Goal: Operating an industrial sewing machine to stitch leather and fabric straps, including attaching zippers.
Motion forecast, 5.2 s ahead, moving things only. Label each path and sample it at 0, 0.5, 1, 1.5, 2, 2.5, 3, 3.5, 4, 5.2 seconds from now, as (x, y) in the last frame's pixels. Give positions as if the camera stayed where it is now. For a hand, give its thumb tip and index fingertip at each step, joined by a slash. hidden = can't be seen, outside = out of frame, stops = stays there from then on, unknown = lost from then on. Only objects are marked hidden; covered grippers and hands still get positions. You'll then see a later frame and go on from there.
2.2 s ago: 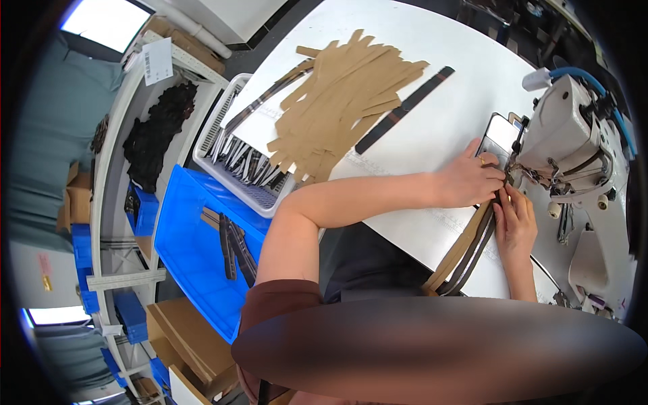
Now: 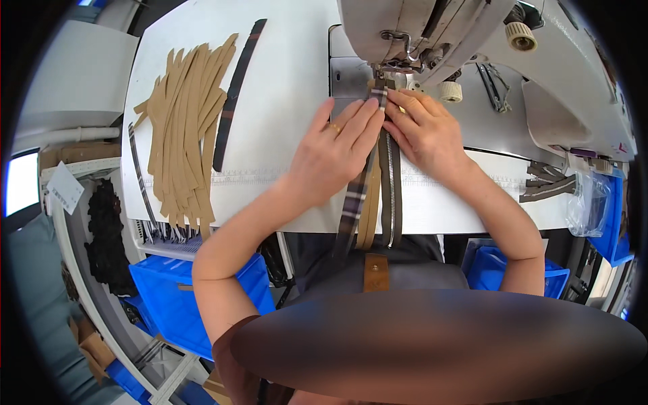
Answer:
zipper with plaid and tan fabric strips: (373, 172) (373, 169) (371, 165) (371, 167) (373, 166) (377, 163) (379, 163) stops
left hand: (357, 146)/(374, 116) (357, 112)/(378, 96) (358, 108)/(376, 93) (356, 107)/(374, 94) (367, 116)/(379, 95) (370, 118)/(381, 94) (376, 114)/(382, 90) (380, 114)/(386, 90) (365, 114)/(383, 89) (374, 111)/(384, 90)
right hand: (389, 124)/(389, 105) (389, 127)/(386, 104) (387, 129)/(387, 105) (388, 128)/(384, 103) (391, 128)/(391, 100) (395, 114)/(395, 83) (401, 94)/(401, 75) (399, 65)/(400, 54) (412, 86)/(405, 69) (409, 102)/(390, 74)

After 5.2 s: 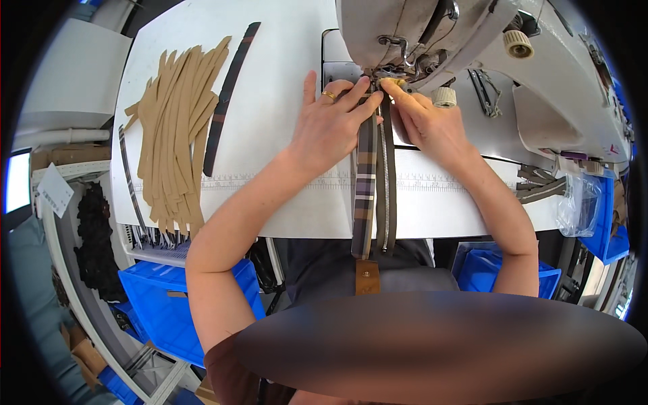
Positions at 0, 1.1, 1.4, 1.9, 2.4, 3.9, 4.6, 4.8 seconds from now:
left hand: (366, 117)/(376, 95) (353, 224)/(368, 210) (354, 224)/(369, 212) (344, 214)/(353, 205) (364, 222)/(373, 211) (353, 226)/(360, 222) (371, 93)/(392, 88) (373, 95)/(389, 88)
right hand: (401, 108)/(382, 80) (398, 246)/(393, 236) (384, 249)/(380, 241) (379, 248)/(378, 243) (383, 251)/(379, 241) (393, 242)/(376, 223) stops

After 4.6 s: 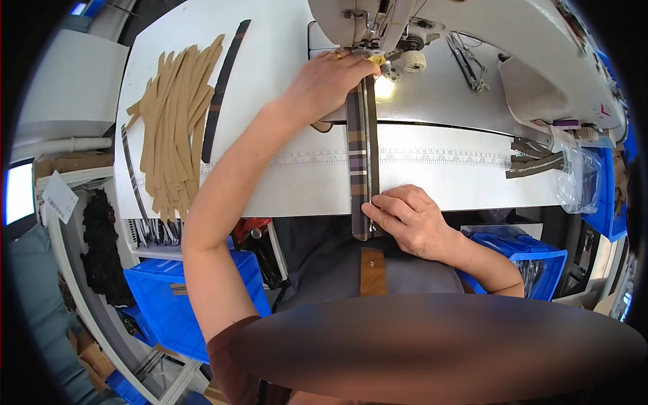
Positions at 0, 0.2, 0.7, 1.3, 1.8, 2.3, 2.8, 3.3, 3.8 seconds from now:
zipper with plaid and tan fabric strips: (362, 150) (362, 151) (363, 148) (363, 149) (364, 150) (364, 148) (364, 146) (363, 137) (362, 117)
left hand: (357, 77)/(376, 70) (359, 78)/(373, 70) (352, 105)/(351, 86) stops
right hand: (388, 224)/(370, 204) (388, 225)/(370, 204) (390, 224)/(371, 203) (393, 222)/(372, 205) (391, 223)/(373, 202) (395, 218)/(373, 201) (392, 218)/(370, 202) (392, 212)/(373, 189) (392, 200)/(371, 178)

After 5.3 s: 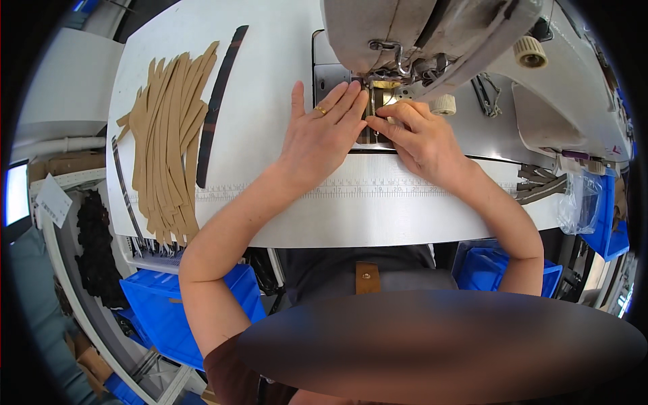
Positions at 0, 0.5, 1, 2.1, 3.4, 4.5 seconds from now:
zipper with plaid and tan fabric strips: (370, 96) (371, 95) (366, 112) (370, 98) (373, 96) (363, 81)
left hand: (357, 126)/(360, 95) (353, 126)/(364, 104) (355, 138)/(358, 107) (350, 123)/(362, 107) (354, 119)/(366, 106) (340, 103)/(352, 90)
right hand: (393, 138)/(372, 121) (394, 125)/(382, 110) (393, 130)/(380, 111) (395, 124)/(386, 107) (395, 130)/(385, 117) (402, 114)/(394, 99)

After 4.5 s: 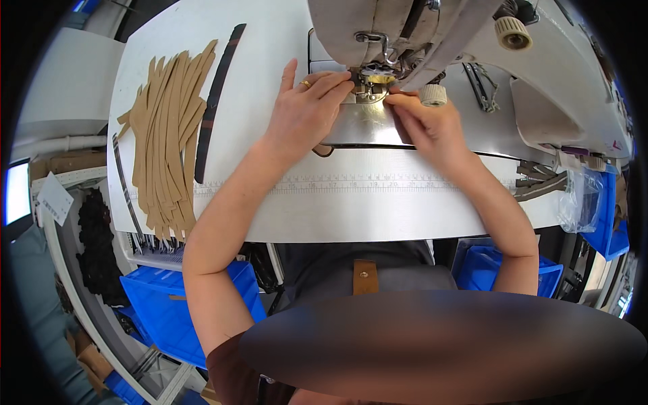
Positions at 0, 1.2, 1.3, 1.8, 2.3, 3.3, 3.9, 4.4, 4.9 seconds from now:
left hand: (336, 99)/(348, 86) (349, 93)/(357, 87) (349, 88)/(355, 80) (350, 89)/(354, 82) (349, 85)/(349, 81) (339, 94)/(344, 82) (343, 90)/(346, 81) (347, 88)/(350, 79) (350, 88)/(348, 84)
right hand: (398, 110)/(390, 95) (393, 102)/(385, 92) (391, 102)/(384, 90) (392, 104)/(385, 94) (393, 104)/(386, 93) (392, 110)/(379, 95) (584, 159)/(594, 136) (624, 160)/(621, 150) (622, 159)/(617, 153)

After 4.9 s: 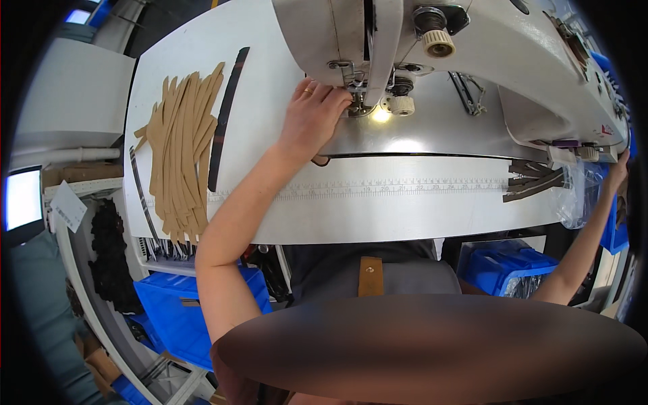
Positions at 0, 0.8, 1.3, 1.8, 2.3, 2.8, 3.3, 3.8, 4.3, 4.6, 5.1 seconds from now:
zipper with plaid and tan fabric strips: hidden (320, 112) (314, 111) (303, 114) (293, 119) (311, 108) (309, 127) (310, 133) (298, 151) (280, 161) (341, 173)
left hand: (345, 103)/(343, 99) (330, 187)/(332, 184) (340, 183)/(341, 175) (331, 185)/(322, 183) (335, 182)/(325, 179) (340, 180)/(326, 175) (348, 200)/(339, 197) (346, 208)/(336, 207) (316, 226)/(302, 226) (305, 225)/(297, 224) (346, 248)/(337, 251)

